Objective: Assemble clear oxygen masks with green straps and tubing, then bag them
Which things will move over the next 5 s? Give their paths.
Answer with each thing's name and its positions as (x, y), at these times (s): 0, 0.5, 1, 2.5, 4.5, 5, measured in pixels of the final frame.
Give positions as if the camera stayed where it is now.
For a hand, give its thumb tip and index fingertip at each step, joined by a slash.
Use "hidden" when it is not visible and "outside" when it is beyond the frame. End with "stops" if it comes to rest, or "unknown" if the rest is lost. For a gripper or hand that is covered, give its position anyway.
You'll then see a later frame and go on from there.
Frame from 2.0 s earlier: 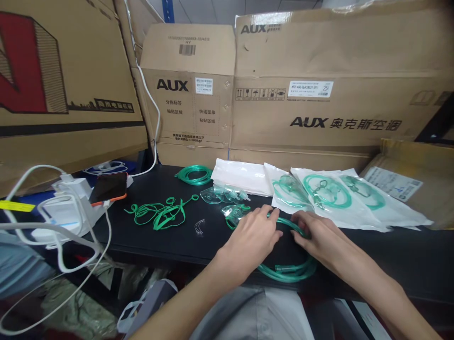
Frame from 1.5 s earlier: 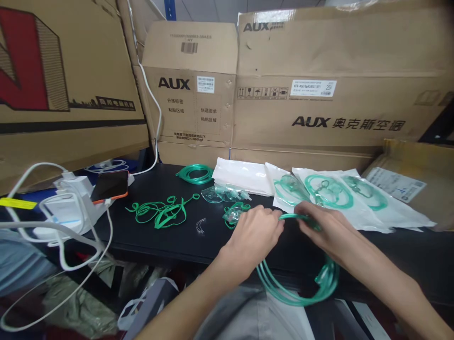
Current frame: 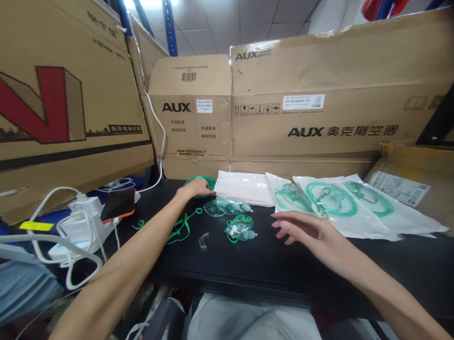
clear oxygen mask: (242, 230) (237, 228) (257, 216) (273, 224) (276, 253) (263, 278)
green elastic strap: (236, 226) (236, 226) (263, 243) (274, 268) (239, 266) (244, 251)
metal nose clip: hidden (231, 225) (256, 207) hidden (272, 261) (255, 285)
left hand: (211, 188)/(208, 185) (220, 185)/(215, 182) (261, 215)/(253, 227) (261, 236)/(262, 241) (255, 229)/(254, 231) (247, 227)/(251, 218)
right hand: (282, 222)/(271, 219) (241, 240)/(233, 225) (261, 209)/(248, 204) (275, 237)/(264, 218) (283, 286)/(258, 258) (265, 311)/(244, 292)

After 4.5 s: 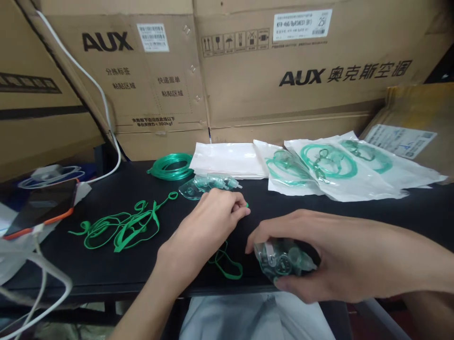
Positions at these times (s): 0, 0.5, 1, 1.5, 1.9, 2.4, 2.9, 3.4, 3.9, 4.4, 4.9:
clear oxygen mask: (282, 259) (259, 283) (307, 221) (291, 207) (284, 199) (266, 197) (257, 173) (252, 189) (263, 183) (255, 184) (258, 190)
green elastic strap: (227, 260) (232, 240) (259, 246) (224, 187) (143, 204) (119, 217) stops
metal nose clip: (270, 253) (249, 283) (297, 212) (285, 199) (282, 190) (272, 188) (262, 187) (252, 185) (259, 174) (253, 173) (260, 183)
left hand: (244, 210)/(243, 211) (235, 209)/(238, 197) (284, 221)/(274, 237) (197, 179)/(190, 211) (129, 195)/(130, 210) (258, 181)/(251, 208) (256, 167)/(264, 181) (261, 180)/(271, 179) (266, 178)/(265, 183) (255, 179)/(256, 191) (261, 187)/(265, 176)
right hand: (287, 285)/(251, 252) (264, 314)/(236, 294) (300, 227)/(283, 198) (280, 221)/(266, 189) (274, 209)/(260, 192) (249, 210)/(244, 184) (263, 175)/(254, 163) (255, 181)/(245, 171) (262, 172)/(252, 163) (257, 180)/(245, 169) (262, 178)/(249, 173)

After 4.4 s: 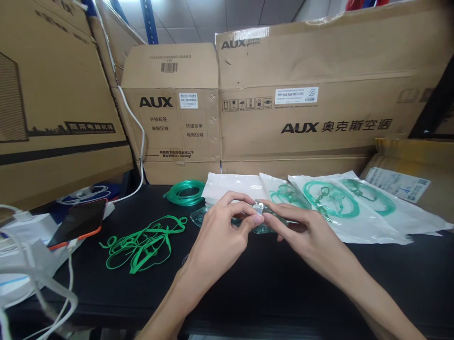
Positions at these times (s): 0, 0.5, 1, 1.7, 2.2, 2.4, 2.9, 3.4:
clear oxygen mask: (261, 218) (264, 225) (267, 231) (258, 241) (258, 249) (257, 251) (234, 208) (228, 214)
metal nose clip: (260, 209) (265, 218) (259, 228) (215, 248) (187, 261) stops
left hand: (261, 214)/(262, 225) (266, 222)/(269, 212) (264, 239)/(270, 218) (230, 255)/(231, 247) (193, 271)/(199, 255) (197, 263)/(204, 243) (219, 211)/(222, 204) (219, 213)/(222, 206)
right hand: (263, 215)/(253, 203) (267, 214)/(256, 207) (262, 226)/(260, 220) (259, 241)/(259, 231) (260, 251)/(257, 239) (263, 256)/(258, 242) (249, 209)/(244, 198) (237, 221)/(236, 215)

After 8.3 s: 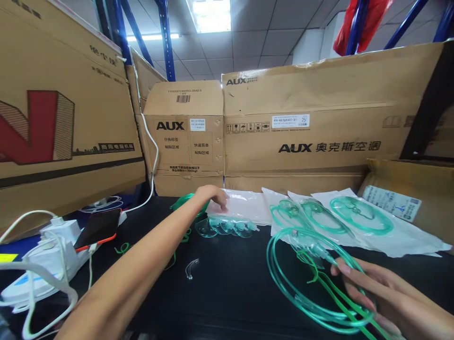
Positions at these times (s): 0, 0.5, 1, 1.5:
coiled green tubing: (319, 280) (282, 294) (278, 307) (282, 308)
clear oxygen mask: (311, 247) (270, 261) (271, 262) (267, 267)
green elastic strap: (340, 297) (286, 301) stops
left hand: (233, 197)/(231, 193) (258, 216)/(257, 211) (278, 257)/(275, 243) (278, 274)/(275, 279)
right hand: (335, 260)/(348, 290) (294, 262)/(292, 243) (283, 264)/(282, 274) (280, 266)/(280, 281)

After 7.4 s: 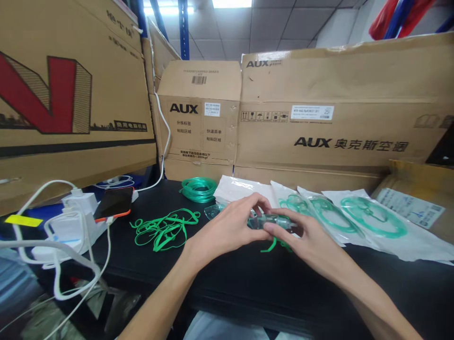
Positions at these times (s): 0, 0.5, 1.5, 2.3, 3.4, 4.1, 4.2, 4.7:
clear oxygen mask: (268, 222) (293, 260) (330, 258) (327, 257) (318, 254) (316, 257) (317, 257) (312, 257)
green elastic strap: (275, 244) (279, 278) (281, 250) (290, 255) (267, 250) (254, 203) (225, 192) (181, 230)
left hand: (270, 234)/(268, 214) (303, 259)/(297, 271) (253, 243)/(250, 250) (276, 258)/(268, 262) (275, 258)/(255, 228) (243, 202)/(240, 205) (220, 193)/(215, 197) (206, 209)/(198, 202)
right hand: (264, 222)/(260, 214) (288, 264)/(285, 242) (320, 262)/(316, 245) (322, 262)/(316, 244) (315, 263)/(309, 243) (313, 267)/(305, 245) (313, 267)/(305, 245) (310, 270)/(304, 243)

